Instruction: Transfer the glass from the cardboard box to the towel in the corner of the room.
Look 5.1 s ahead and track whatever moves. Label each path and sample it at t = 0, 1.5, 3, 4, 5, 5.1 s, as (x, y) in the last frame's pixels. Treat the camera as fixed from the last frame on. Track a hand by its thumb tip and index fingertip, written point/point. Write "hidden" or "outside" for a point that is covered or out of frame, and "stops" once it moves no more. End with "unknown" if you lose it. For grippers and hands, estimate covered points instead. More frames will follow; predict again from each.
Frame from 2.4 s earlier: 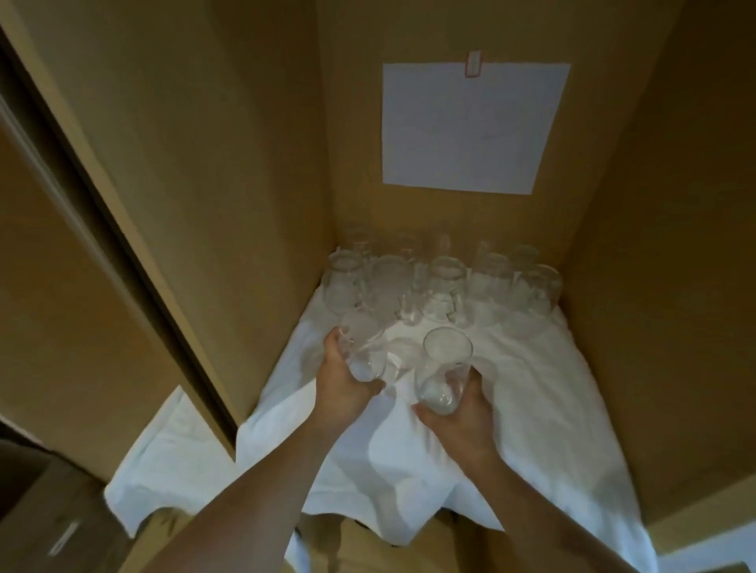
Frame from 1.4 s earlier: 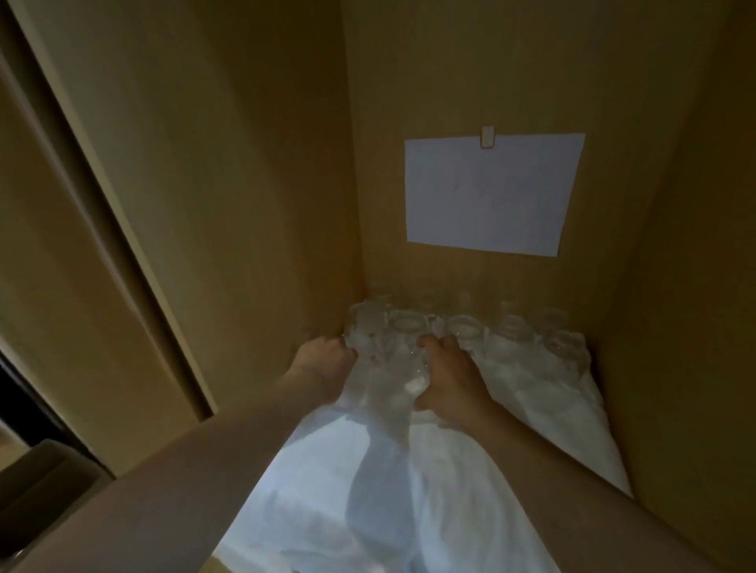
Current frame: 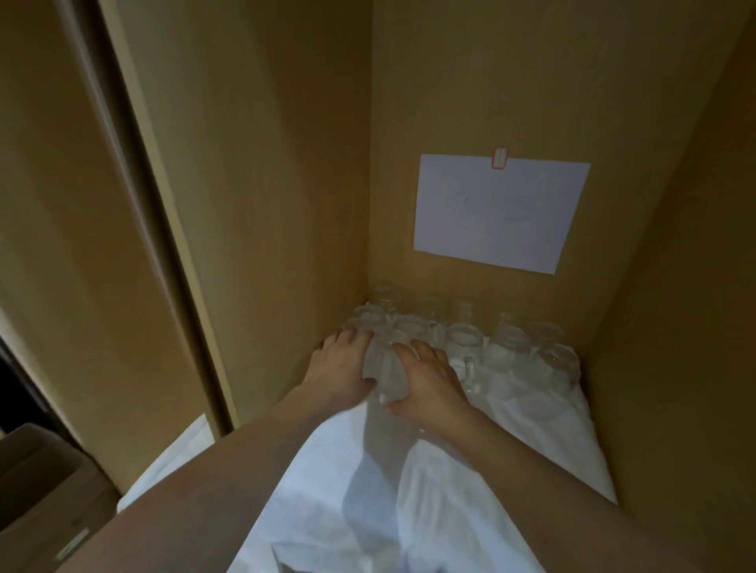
dimpled glass mug: hidden hidden (252, 401) (297, 434) (202, 399) (177, 395)
clear glass tumbler: hidden hidden hidden (323, 451) (213, 436) (185, 434)
left hand: (375, 380)/(370, 332) outside (192, 432)/(203, 414) (291, 458)/(291, 464) (187, 421)/(196, 423) (161, 421)/(170, 419)
right hand: (385, 401)/(392, 340) outside/(61, 505) (206, 439)/(241, 430) (313, 433)/(331, 461) (198, 425)/(228, 443) (168, 422)/(200, 438)

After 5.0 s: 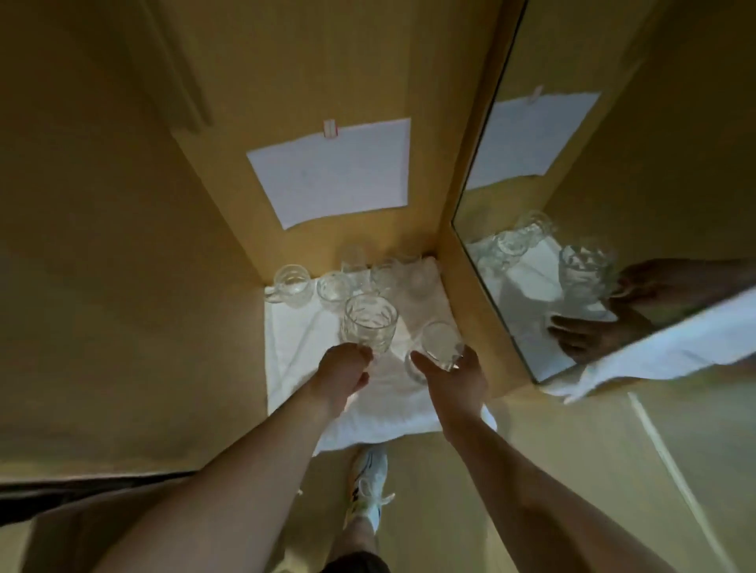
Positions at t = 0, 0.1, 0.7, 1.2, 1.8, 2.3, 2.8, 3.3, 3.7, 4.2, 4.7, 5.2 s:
dimpled glass mug: (369, 325) (370, 338) (701, 507) outside outside outside outside outside outside outside (736, 133) (736, 136)
clear glass tumbler: (435, 350) (445, 366) outside outside outside outside outside outside outside outside outside outside
left hand: (368, 358)/(371, 354) (369, 379)/(374, 370) (640, 549)/outside outside outside outside outside outside outside outside outside/(750, 107) outside/(750, 85)
right hand: (411, 352)/(449, 345) (419, 372)/(456, 360) outside unknown

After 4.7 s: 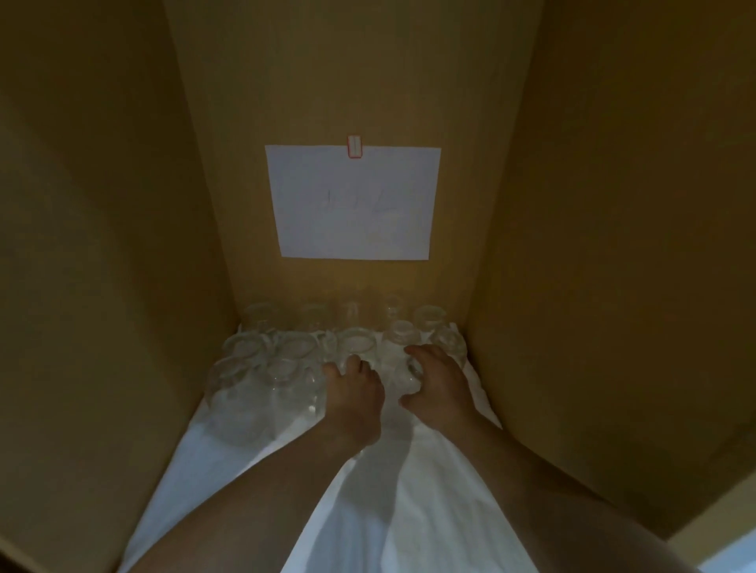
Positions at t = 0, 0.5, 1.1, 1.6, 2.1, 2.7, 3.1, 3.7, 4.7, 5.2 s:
dimpled glass mug: (104, 464) (104, 464) (104, 464) (104, 464) (104, 464) (104, 464) (104, 464) (104, 464) (105, 467) (60, 503)
dimpled glass mug: (139, 476) (139, 476) (139, 476) (139, 476) (139, 476) (139, 476) (139, 476) (139, 476) (139, 487) (110, 516)
left hand: (362, 414)/(359, 383) (385, 393)/(362, 364) (360, 421)/(349, 376) outside/(253, 511) outside outside outside outside (80, 490)/(78, 485) (46, 516)/(39, 526)
right hand: (399, 400)/(405, 348) (383, 402)/(389, 346) (386, 433)/(394, 366) outside/(321, 496) outside outside outside outside (110, 513)/(128, 512) (84, 547)/(86, 546)

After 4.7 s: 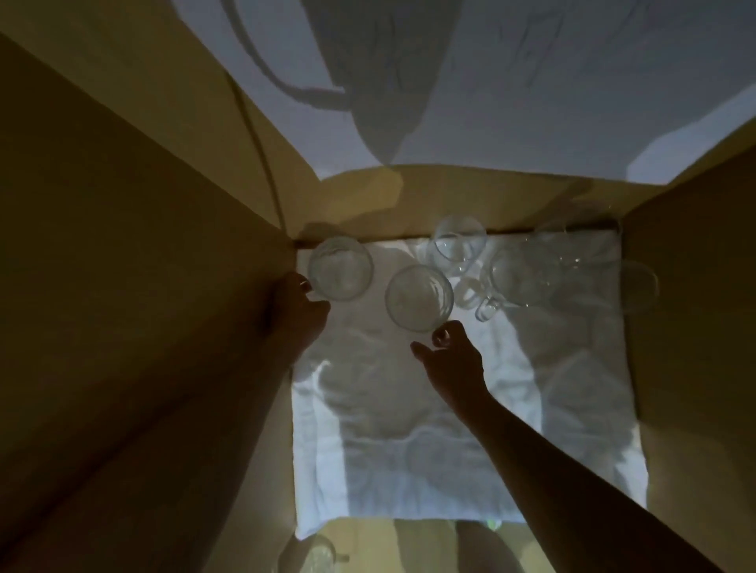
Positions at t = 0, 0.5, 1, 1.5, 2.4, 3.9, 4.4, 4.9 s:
dimpled glass mug: (340, 268) (354, 365) outside hidden hidden hidden hidden hidden
dimpled glass mug: (419, 298) (431, 363) outside hidden hidden hidden hidden hidden
left hand: (328, 308)/(313, 297) (349, 390)/(345, 399) outside unknown
right hand: (412, 348)/(432, 340) (430, 417)/(435, 418) outside unknown

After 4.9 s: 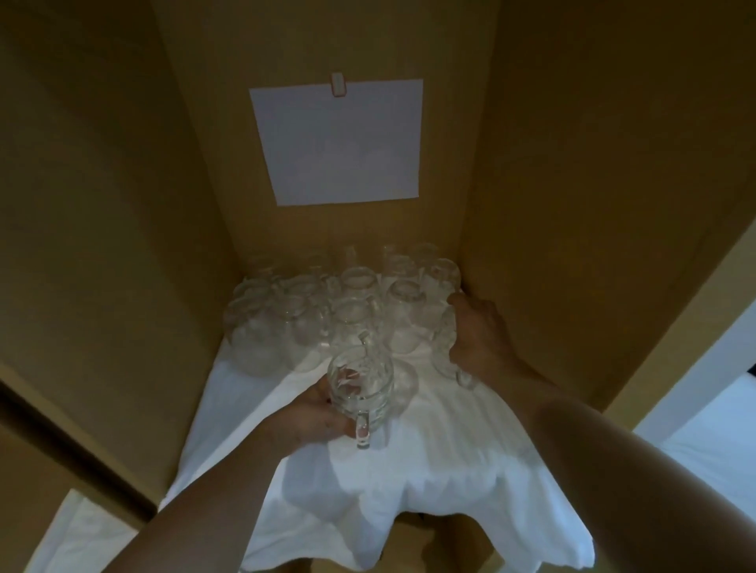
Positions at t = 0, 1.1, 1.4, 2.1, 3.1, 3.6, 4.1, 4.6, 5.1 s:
dimpled glass mug: (360, 384) (283, 427) (235, 414) (238, 381) (225, 395) stops
dimpled glass mug: (456, 345) (450, 327) stops
left hand: (363, 440)/(374, 387) (306, 433)/(264, 413) (271, 409)/(225, 366) (267, 364)/(227, 363) outside outside outside (73, 443)/(72, 424) (178, 422)/(179, 386)
right hand: (457, 348)/(449, 301) (357, 382)/(360, 352) (325, 381)/(329, 351) (303, 411)/(312, 380) outside outside outside (133, 460)/(171, 437) (223, 435)/(252, 405)

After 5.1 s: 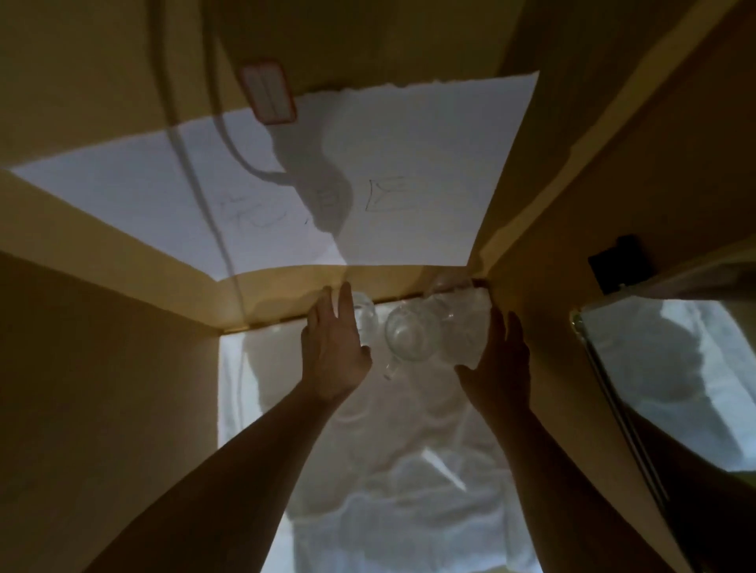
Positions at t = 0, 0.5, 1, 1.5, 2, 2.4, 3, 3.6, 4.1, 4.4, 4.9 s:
clear glass tumbler: (360, 319) (341, 376) outside hidden hidden hidden hidden hidden hidden hidden hidden
clear glass tumbler: (472, 339) (484, 390) outside hidden hidden hidden hidden hidden hidden hidden hidden
left hand: (366, 350)/(340, 285) (354, 418)/(336, 361) unknown
right hand: (456, 364)/(498, 311) (463, 420)/(502, 376) outside unknown

